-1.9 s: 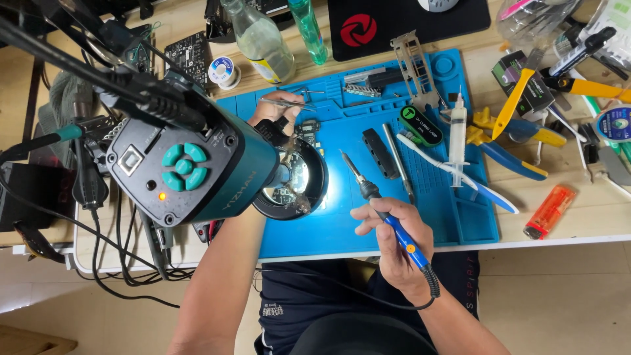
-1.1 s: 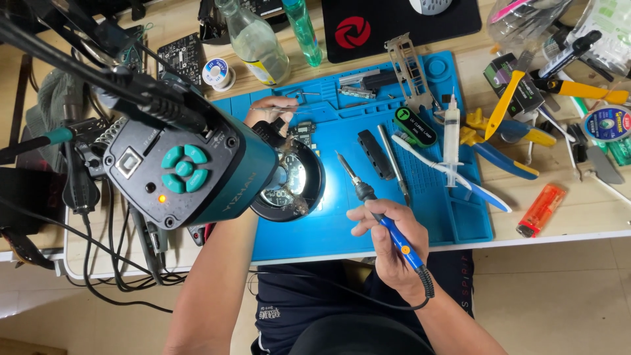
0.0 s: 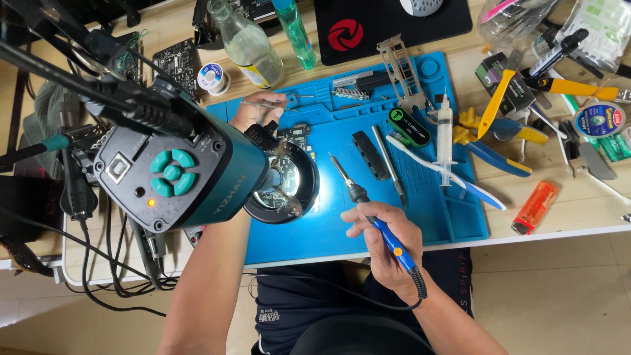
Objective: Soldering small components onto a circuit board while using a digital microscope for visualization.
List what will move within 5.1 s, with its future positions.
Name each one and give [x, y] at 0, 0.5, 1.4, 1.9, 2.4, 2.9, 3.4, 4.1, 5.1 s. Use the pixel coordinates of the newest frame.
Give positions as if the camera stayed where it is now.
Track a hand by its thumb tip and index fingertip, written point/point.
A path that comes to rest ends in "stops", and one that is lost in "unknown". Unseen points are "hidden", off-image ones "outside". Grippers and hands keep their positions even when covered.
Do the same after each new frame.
blue soldering iron: [375, 219] [374, 219] [361, 230] [361, 231] [360, 232] [342, 244] [332, 244] [327, 243] [329, 255]
metal tweezers: [269, 104] [263, 131] [251, 190] [251, 189] [250, 188] [252, 189] [251, 190] [257, 188] [256, 191]
left hand: [282, 99]/[278, 108] [253, 134]/[255, 111] [265, 189]/[268, 183] [266, 189]/[267, 182] [266, 189]/[268, 182] [265, 190]/[268, 182] [262, 195]/[260, 182] [265, 193]/[264, 182] [264, 193]/[266, 181]
right hand: [368, 227]/[357, 208] [368, 225]/[355, 207] [355, 227]/[340, 209] [354, 229]/[341, 211] [352, 229]/[339, 210] [322, 235]/[314, 210] [310, 241]/[305, 223] [308, 245]/[303, 227] [310, 261]/[300, 224]

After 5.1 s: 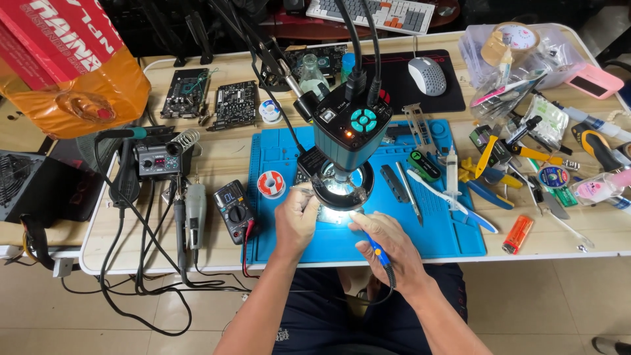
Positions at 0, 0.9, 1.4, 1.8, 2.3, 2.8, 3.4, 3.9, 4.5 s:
blue soldering iron: [373, 243] [392, 236] [393, 235] [393, 236] [372, 233] [357, 219] [369, 217] [379, 217] [378, 214]
right hand: [357, 246]/[349, 217] [384, 238]/[374, 215] [385, 237]/[375, 216] [385, 236]/[374, 217] [355, 225]/[354, 209] [333, 218]/[344, 192] [350, 217]/[353, 208] [367, 212]/[361, 205] [370, 212]/[363, 202]

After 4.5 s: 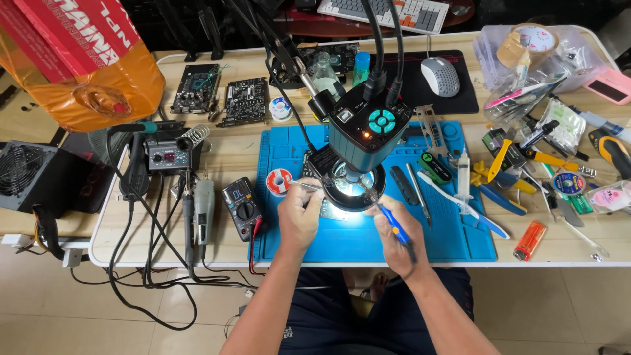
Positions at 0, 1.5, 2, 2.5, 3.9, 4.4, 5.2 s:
blue soldering iron: [388, 217] [397, 224] [372, 217] [364, 219] [405, 240] [400, 239] [398, 238]
right hand: [380, 214]/[373, 204] [387, 216]/[374, 211] [348, 226]/[364, 196] [345, 218]/[352, 205] [399, 227]/[383, 228] [394, 226]/[378, 228] [394, 226]/[377, 229]

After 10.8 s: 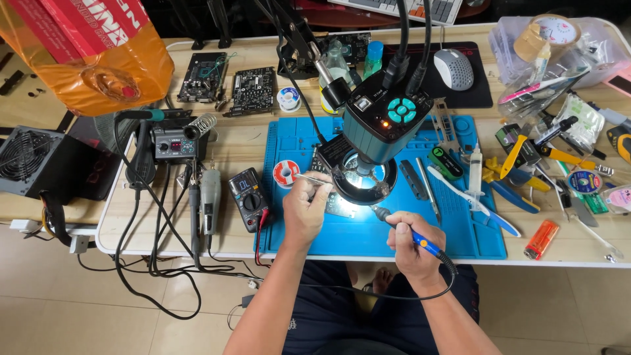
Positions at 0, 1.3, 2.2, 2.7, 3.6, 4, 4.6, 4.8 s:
blue soldering iron: [409, 232] [407, 232] [408, 233] [415, 231] [425, 213] [420, 217] [431, 204] [426, 203]
left hand: [329, 182]/[330, 181] [328, 183]/[328, 176] [329, 183]/[328, 177] [328, 182]/[326, 179] [333, 149]/[328, 143] [327, 144]/[326, 143] [331, 124]/[333, 135] [357, 123]/[358, 131]
right hand: [403, 220]/[388, 222] [402, 219]/[387, 221] [404, 221]/[388, 222] [409, 219]/[393, 218] [416, 214]/[414, 202] [415, 214]/[406, 203] [417, 211]/[424, 196] [414, 211]/[420, 193]

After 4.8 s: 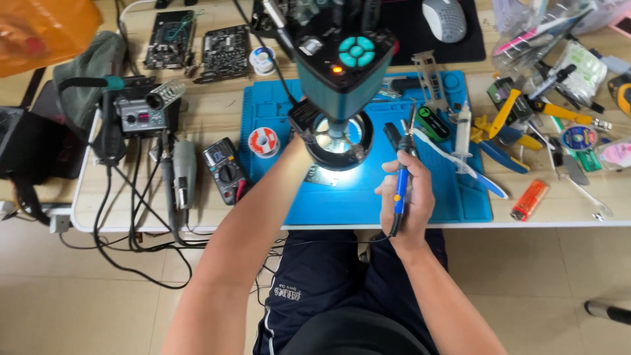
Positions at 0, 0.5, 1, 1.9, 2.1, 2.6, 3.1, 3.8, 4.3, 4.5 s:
blue soldering iron: [404, 168] [396, 190] [314, 274] [108, 133] [111, 125] [137, 114] stops
left hand: [333, 83]/[335, 92] [310, 177]/[311, 175] [298, 311]/[298, 285] [92, 155]/[83, 146] [106, 138]/[97, 127] [134, 129]/[119, 119] [303, 209]/[291, 179] [326, 191]/[312, 174] [317, 189]/[319, 180] [323, 193]/[325, 183]
right hand: [391, 176]/[398, 157] [389, 204]/[389, 179] [318, 296]/[298, 284] [411, 187]/[424, 186] [404, 202]/[409, 204] [448, 267]/[442, 266] [412, 245]/[408, 240] [417, 168]/[423, 161] [427, 179]/[423, 174] [447, 200]/[444, 194]

